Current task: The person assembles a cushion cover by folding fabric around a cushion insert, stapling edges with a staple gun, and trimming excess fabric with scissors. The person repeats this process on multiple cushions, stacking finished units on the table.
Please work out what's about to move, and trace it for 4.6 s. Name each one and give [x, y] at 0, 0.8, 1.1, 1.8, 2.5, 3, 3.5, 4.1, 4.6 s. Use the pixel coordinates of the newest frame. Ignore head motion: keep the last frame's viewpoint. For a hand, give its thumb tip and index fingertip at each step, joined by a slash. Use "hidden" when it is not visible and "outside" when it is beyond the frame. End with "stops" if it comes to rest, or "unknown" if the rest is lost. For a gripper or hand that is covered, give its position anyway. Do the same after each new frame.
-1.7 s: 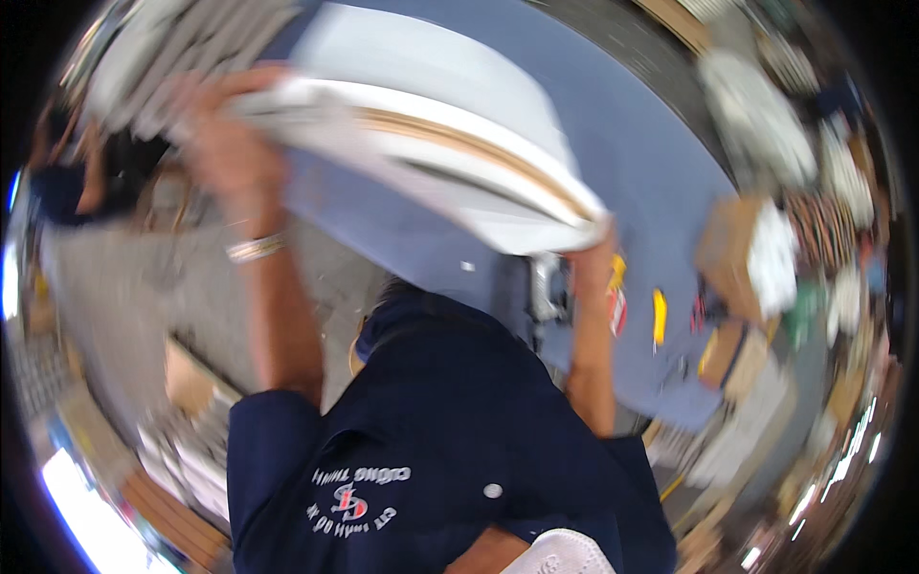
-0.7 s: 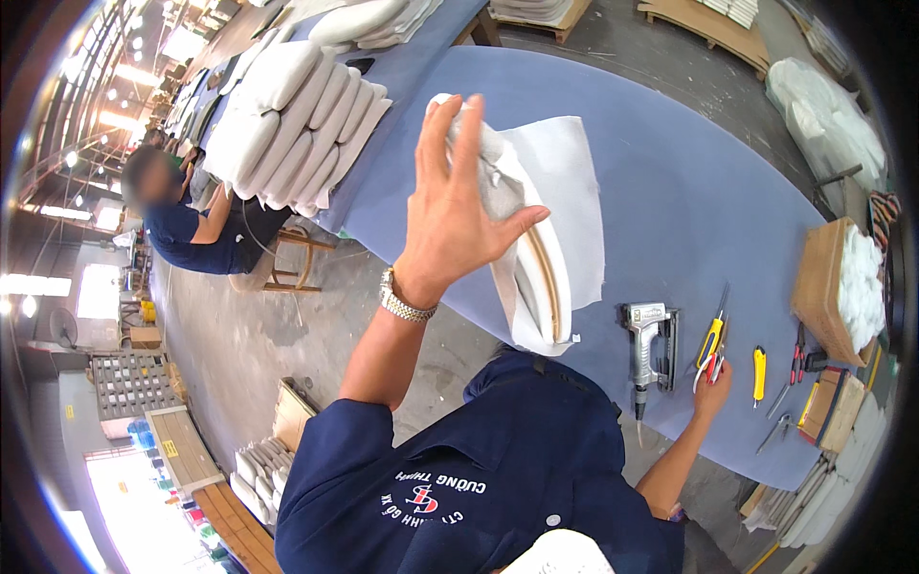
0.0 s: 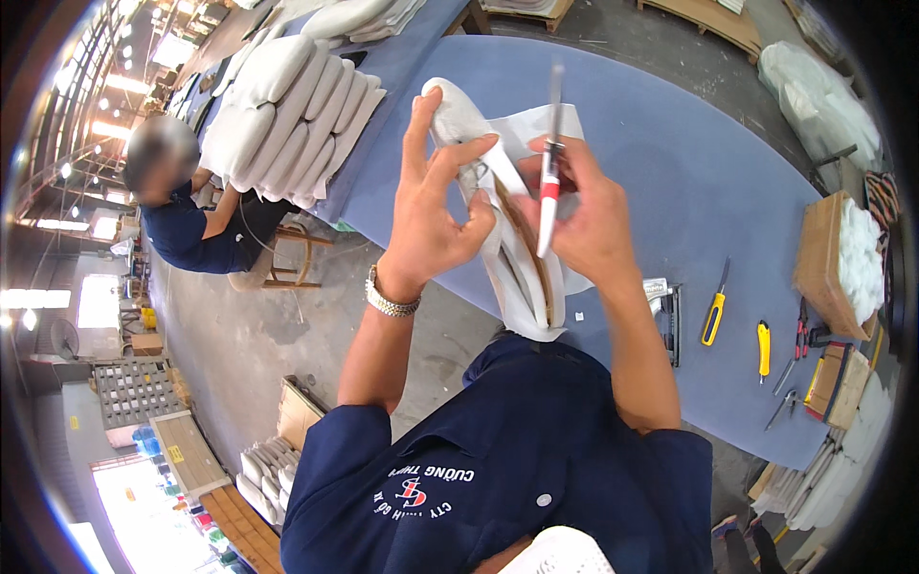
red and white handled scissors: [550, 175] [520, 163] [540, 163] [562, 173] [527, 255] [533, 258] [533, 263] [528, 277] [532, 261]
left hand: [469, 197]/[490, 135] [464, 179]/[457, 141] [462, 176]/[459, 153] [491, 171]/[480, 164] [466, 180]/[459, 175] [475, 198]/[465, 195] [457, 202]/[450, 198] [446, 210]/[437, 206] [463, 211]/[458, 206]
right hand: [521, 196]/[535, 144] [507, 178]/[515, 136] [523, 184]/[526, 142] [537, 190]/[550, 150] [504, 275]/[518, 257] [503, 277]/[520, 257] [501, 280]/[519, 262] [507, 307]/[523, 286] [507, 289]/[524, 272]

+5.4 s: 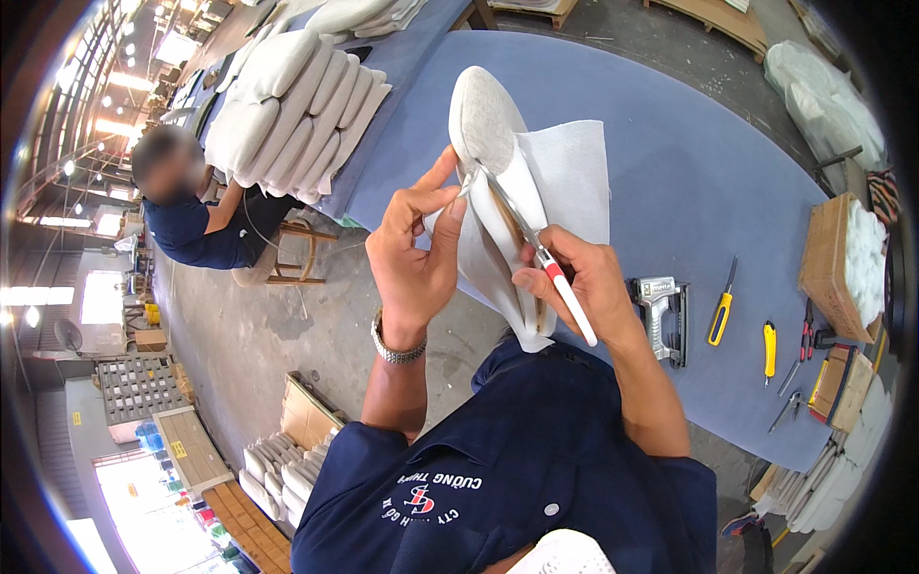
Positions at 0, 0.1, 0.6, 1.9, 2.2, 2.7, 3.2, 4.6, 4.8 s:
grey fabric-covered cushion with plywood core: [513, 198] [512, 197] [485, 211] [590, 202] [604, 191] [443, 243] [583, 180] stops
red and white handled scissors: [541, 253] [541, 253] [708, 312] [707, 329] stops
left hand: [460, 204]/[452, 196] [459, 203]/[451, 195] [433, 189]/[425, 183] [483, 356]/[485, 359] [453, 294]/[442, 300] [321, 226]/[336, 189] [512, 265]/[494, 236] [543, 255]/[519, 230] [547, 258]/[520, 230]
right hand: [511, 279]/[532, 263] [511, 284]/[530, 262] [704, 317]/[720, 296] [642, 222]/[647, 193] [652, 211]/[655, 183] [500, 211]/[499, 207] [527, 168]/[541, 161] [561, 243]/[562, 239] [562, 240]/[558, 234]

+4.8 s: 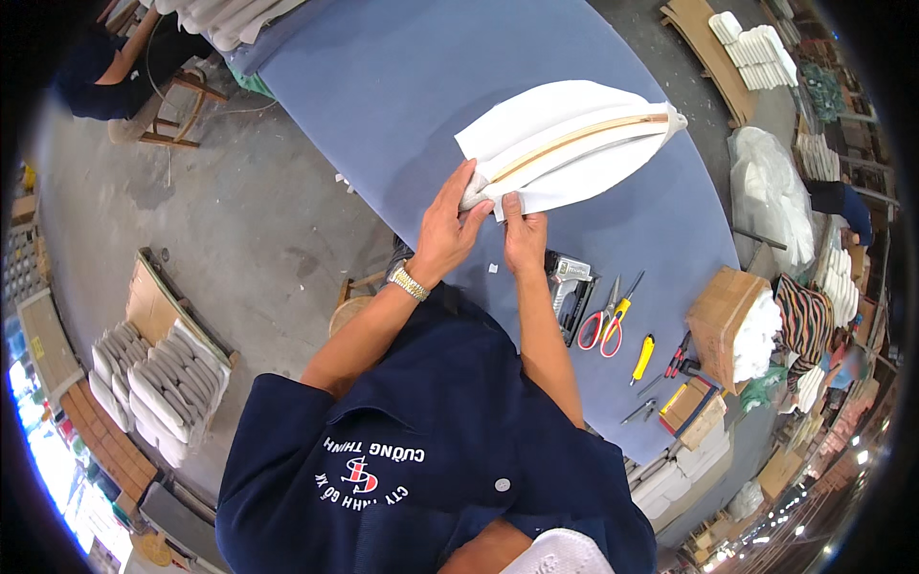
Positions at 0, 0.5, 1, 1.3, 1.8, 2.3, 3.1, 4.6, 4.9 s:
silver pneumatic staple gun: [569, 291] [569, 291] [569, 291] [569, 291] [569, 285] [542, 227] [526, 231] [516, 230] [514, 232]
left hand: [490, 203]/[470, 162] [486, 195]/[459, 163] [477, 188]/[454, 163] [475, 184]/[451, 158] [498, 199]/[472, 169] [486, 200]/[478, 167] [483, 207]/[486, 167] [463, 208]/[467, 170] [464, 205]/[472, 167]
right hand: [509, 190]/[501, 180] [495, 193]/[493, 187] [485, 184]/[476, 182] [535, 256]/[544, 251] [557, 296]/[582, 286] [521, 248]/[532, 227] [507, 248]/[518, 229] [498, 252]/[505, 221] [498, 245]/[503, 224]

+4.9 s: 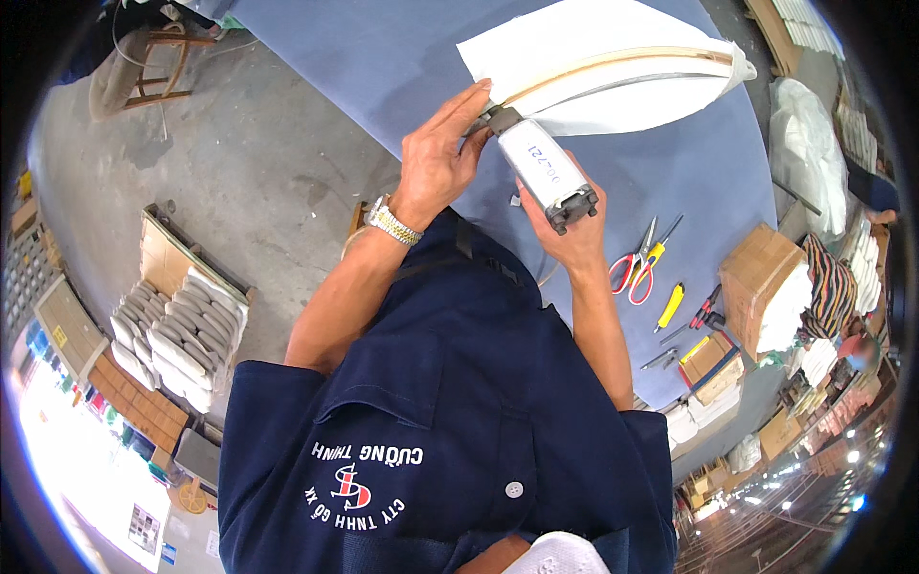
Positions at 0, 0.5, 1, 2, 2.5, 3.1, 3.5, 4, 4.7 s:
grey fabric-covered cushion with plywood core: [603, 69] [603, 83] [607, 74] [612, 80] [613, 83] [621, 87] [619, 106] [617, 118] [549, 47]
silver pneumatic staple gun: [543, 172] [544, 184] [554, 177] [564, 190] [550, 202] [581, 216] stops
left hand: [480, 131]/[489, 86] [486, 150]/[493, 103] [495, 137]/[490, 83] [489, 152]/[501, 95] [479, 166]/[500, 112] [506, 153]/[491, 103] [521, 182]/[507, 122] [486, 121]/[485, 114] [493, 85]/outside
right hand: [522, 182]/[529, 157] [526, 199]/[532, 165] [528, 192]/[539, 166] [536, 208]/[546, 176] [527, 216]/[533, 192] [573, 220]/[590, 209] [632, 135]/[618, 125] [637, 144]/[612, 153] [516, 142]/[506, 133]

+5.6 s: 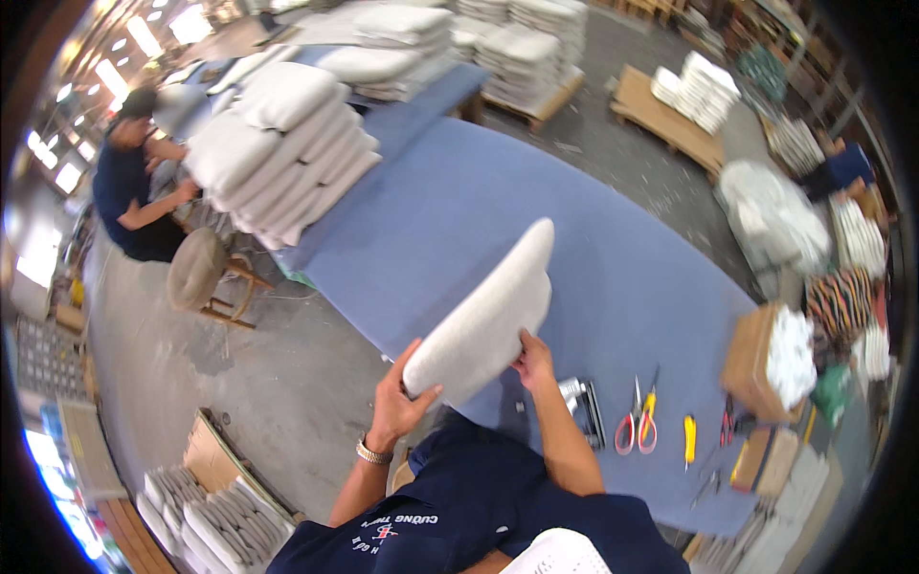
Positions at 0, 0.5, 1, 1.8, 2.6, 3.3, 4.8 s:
grey fabric-covered cushion with plywood core: [485, 319] [488, 322] [496, 319] [492, 316] [502, 310] [511, 307] [504, 317]
left hand: [438, 389]/[416, 346] [459, 368]/[437, 331] [497, 337]/[472, 291] [477, 342]/[458, 302] [450, 358]/[442, 311] [489, 336]/[496, 282] [440, 372]/[436, 326]
right hand: [519, 329]/[512, 331] [538, 294]/[537, 294] [542, 274]/[533, 289] [547, 271]/[539, 291] [534, 316]/[533, 316] [540, 317]/[525, 325] [505, 353]/[490, 368]

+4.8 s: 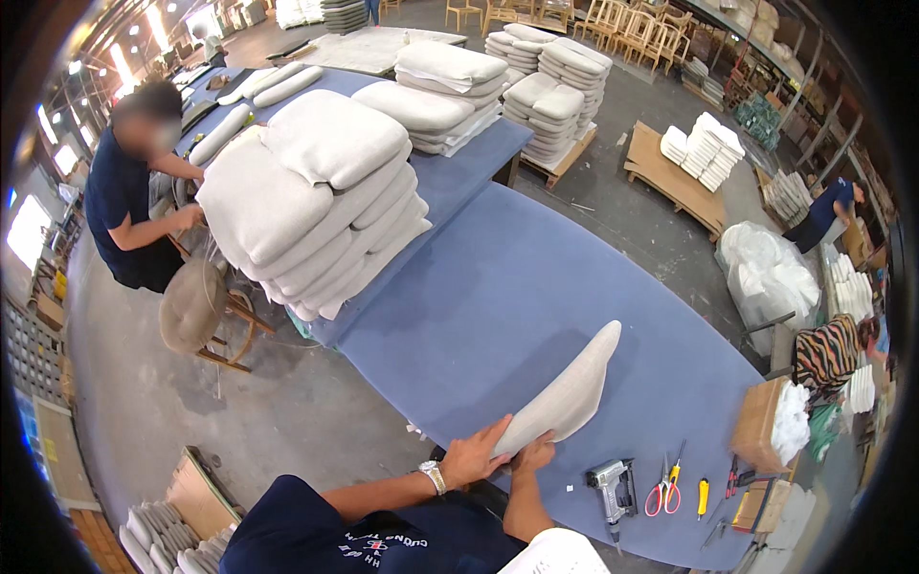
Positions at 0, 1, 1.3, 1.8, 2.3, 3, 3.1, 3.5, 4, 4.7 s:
grey fabric-covered cushion with plywood core: [560, 399] [594, 422] [594, 422] [585, 426] [581, 426] [585, 422] [587, 421] [588, 409] [587, 382] [580, 372]
left hand: [509, 458]/[506, 414] [518, 429]/[535, 429] [516, 441]/[531, 434] [546, 463]/[528, 444] [548, 463]/[544, 450] [542, 457]/[525, 438] [540, 457]/[523, 437] [527, 450]/[514, 423] [526, 444]/[516, 415] [521, 434]/[507, 414]
right hand: [552, 428]/[532, 439] [579, 436]/[585, 458] [567, 447]/[572, 466] [555, 438]/[563, 460] [556, 436]/[565, 460] [556, 443]/[566, 464] [555, 445]/[565, 466] [539, 442]/[536, 452] [532, 432]/[527, 440] [528, 442]/[524, 444]

